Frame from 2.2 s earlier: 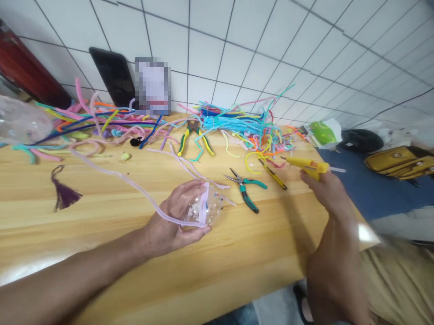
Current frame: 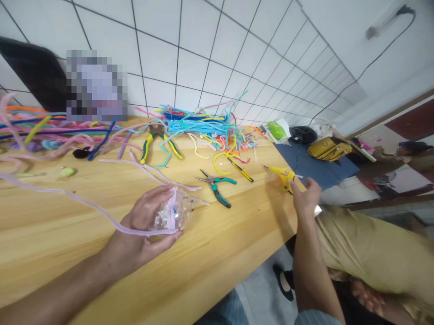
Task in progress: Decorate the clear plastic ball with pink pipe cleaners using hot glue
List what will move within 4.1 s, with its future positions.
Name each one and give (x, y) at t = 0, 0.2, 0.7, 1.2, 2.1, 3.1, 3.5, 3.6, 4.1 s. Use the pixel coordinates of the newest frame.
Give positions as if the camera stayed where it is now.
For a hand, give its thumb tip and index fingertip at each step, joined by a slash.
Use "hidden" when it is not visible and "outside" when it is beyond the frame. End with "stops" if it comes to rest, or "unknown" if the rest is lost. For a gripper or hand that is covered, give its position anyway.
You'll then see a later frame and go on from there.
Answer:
right hand: (298, 179)/(307, 174) (285, 168)/(285, 166) (265, 163)/(267, 162) (260, 161)/(263, 157) (250, 169)/(246, 169) (260, 167)/(261, 172) (253, 171)/(253, 174) stops

